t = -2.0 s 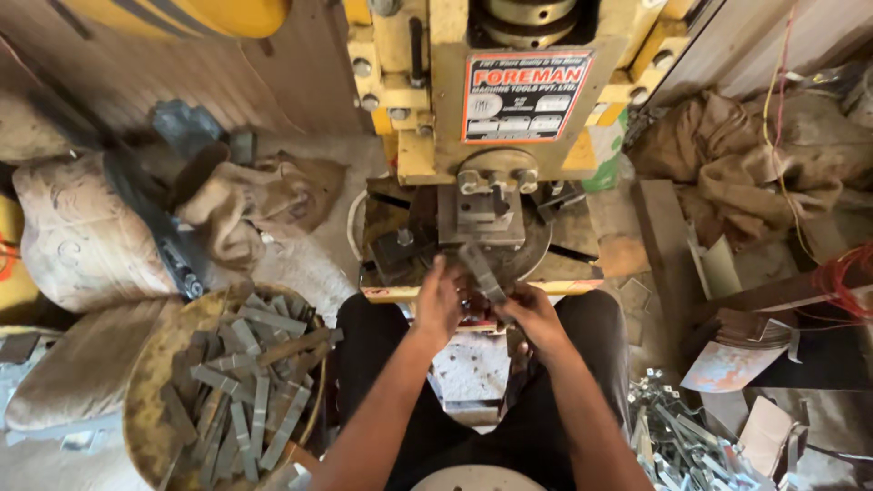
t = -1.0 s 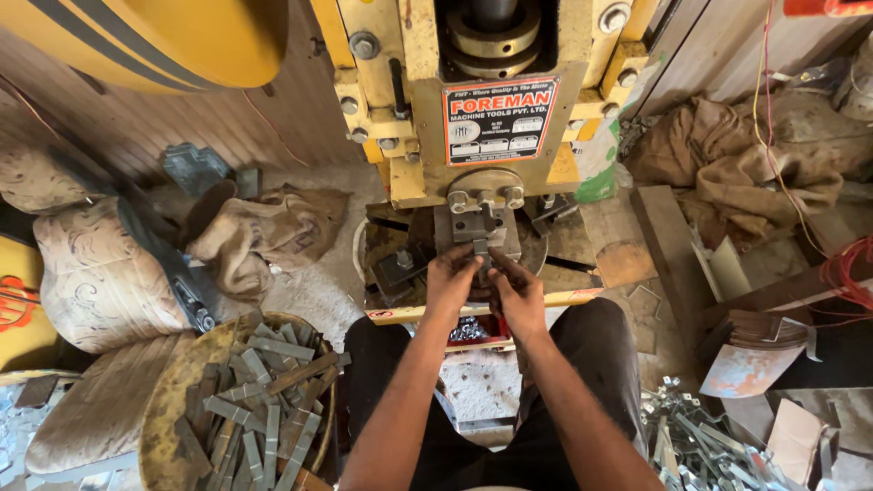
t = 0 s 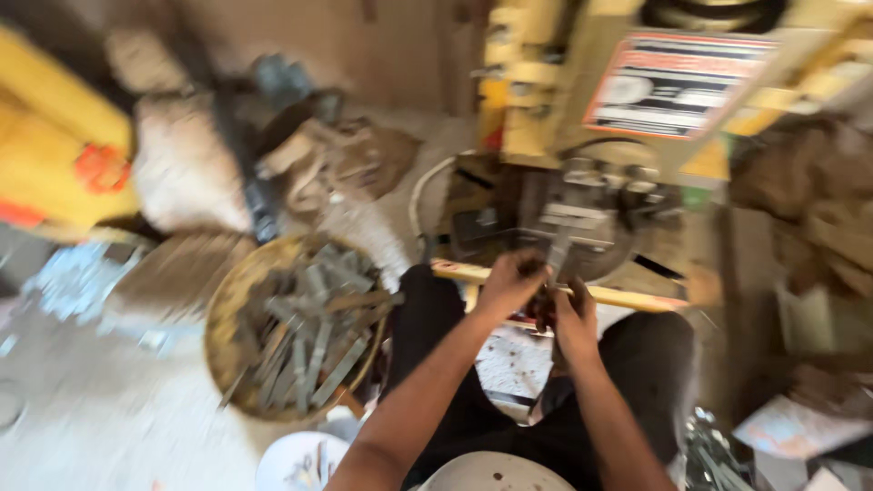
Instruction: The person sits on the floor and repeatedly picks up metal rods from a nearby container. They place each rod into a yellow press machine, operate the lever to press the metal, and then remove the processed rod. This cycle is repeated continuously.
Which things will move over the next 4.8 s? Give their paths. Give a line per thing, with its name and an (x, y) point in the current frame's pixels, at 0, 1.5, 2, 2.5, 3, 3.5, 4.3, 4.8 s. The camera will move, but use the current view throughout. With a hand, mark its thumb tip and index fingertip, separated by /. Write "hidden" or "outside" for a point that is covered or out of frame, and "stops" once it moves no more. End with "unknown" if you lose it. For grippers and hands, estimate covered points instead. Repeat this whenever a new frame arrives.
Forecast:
grey metal strip: hidden (321, 292) (562, 261) (563, 249) (561, 249) (571, 242) (575, 285) (569, 246)
left hand: (545, 269)/(542, 263) (332, 324)/(322, 327) (564, 278)/(564, 270) (562, 236)/(565, 241) (565, 235)/(566, 238) (571, 232)/(572, 236) (523, 244)/(566, 271) (566, 261)/(563, 257)
right hand: (556, 286)/(550, 281) (479, 341)/(470, 337) (567, 297)/(565, 289) (572, 260)/(576, 238) (571, 258)/(573, 237) (577, 255)/(578, 235) (602, 268)/(603, 264) (585, 238)/(576, 235)

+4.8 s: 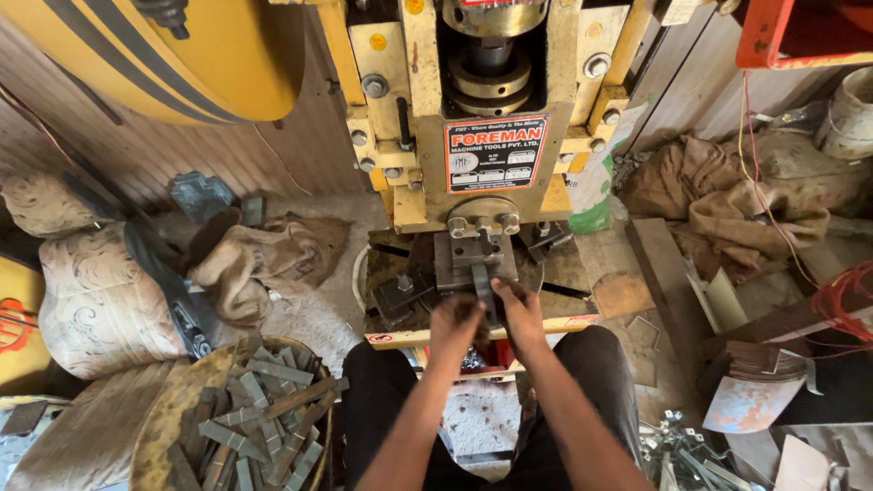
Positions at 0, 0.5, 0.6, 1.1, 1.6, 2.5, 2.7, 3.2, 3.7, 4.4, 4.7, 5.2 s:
grey metal strip: hidden hidden hidden hidden hidden hidden hidden (442, 329) (486, 299) (477, 298) stops
left hand: (485, 308)/(482, 305) (476, 290)/(477, 278) (476, 291)/(478, 279) (475, 291)/(477, 281) (472, 321)/(468, 322) outside outside (441, 346)/(440, 338) (490, 312)/(490, 304) (475, 282)/(477, 282) stops
right hand: (495, 282)/(488, 281) (489, 305)/(486, 283) (489, 304)/(486, 283) (489, 305)/(485, 284) (480, 340)/(475, 330) (423, 418)/(416, 418) (441, 404)/(434, 405) (461, 366)/(456, 342) (500, 335)/(501, 311) (486, 306)/(485, 282) (486, 306)/(485, 282) (486, 306)/(487, 292)

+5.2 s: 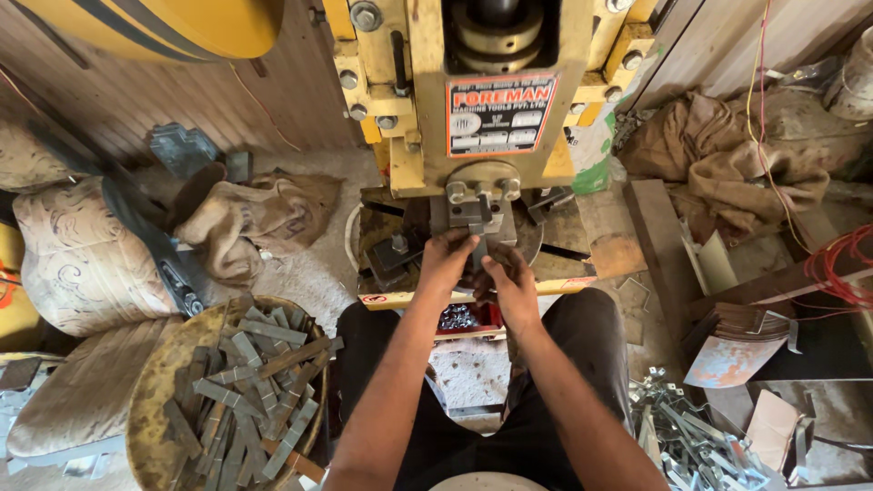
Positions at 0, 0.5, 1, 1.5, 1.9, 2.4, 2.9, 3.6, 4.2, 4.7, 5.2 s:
grey metal strip: (479, 254) (494, 287) (477, 255) (476, 251) (474, 251) (478, 266) hidden hidden hidden hidden hidden
rusty orange metal strip: (296, 461) (296, 461) (296, 461) (296, 461) (296, 461) (296, 461) (292, 467) (287, 475) (311, 438) (467, 271) (482, 256)
left hand: (475, 239)/(478, 240) (474, 280)/(484, 287) (472, 245)/(468, 235) (474, 242)/(470, 233) (472, 241)/(469, 233) (476, 247)/(471, 239) (316, 403)/(313, 391) outside (252, 423)/(250, 419) (451, 295)/(456, 280) (484, 281)/(484, 268)
right hand: (486, 263)/(488, 249) (490, 262)/(488, 262) (489, 259)/(487, 242) (488, 266)/(485, 239) (486, 264)/(484, 238) (491, 266)/(486, 260) (429, 363)/(420, 361) (317, 471)/(307, 437) (354, 419)/(333, 412) (480, 311)/(483, 277) (490, 297)/(494, 266)

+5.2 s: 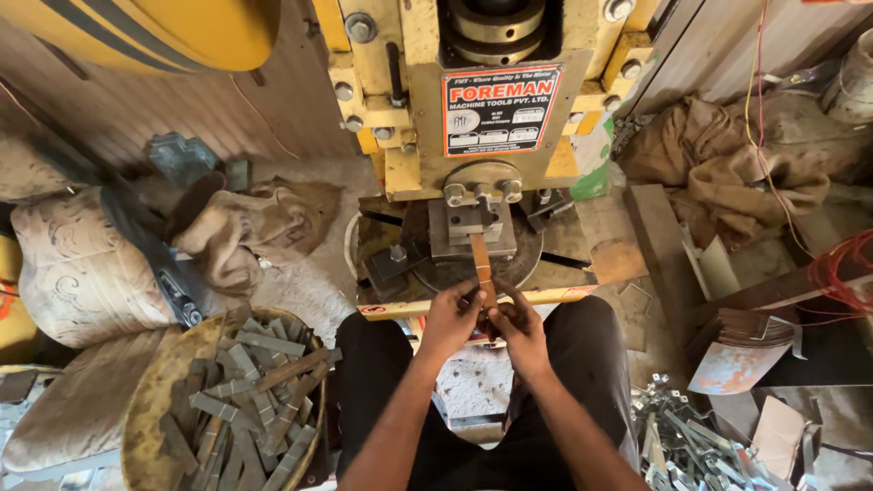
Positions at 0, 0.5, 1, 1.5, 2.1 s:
rusty orange metal strip: (482, 270) (477, 260) (471, 262) (475, 264) (493, 308)
left hand: (484, 295)/(484, 282) (473, 249)/(476, 247) (471, 250)/(473, 248) (473, 251)/(476, 252) (434, 283)/(472, 294)
right hand: (490, 311)/(494, 279) (480, 280)/(485, 251) (479, 281)/(484, 252) (482, 280)/(486, 255) (518, 291)/(510, 284)

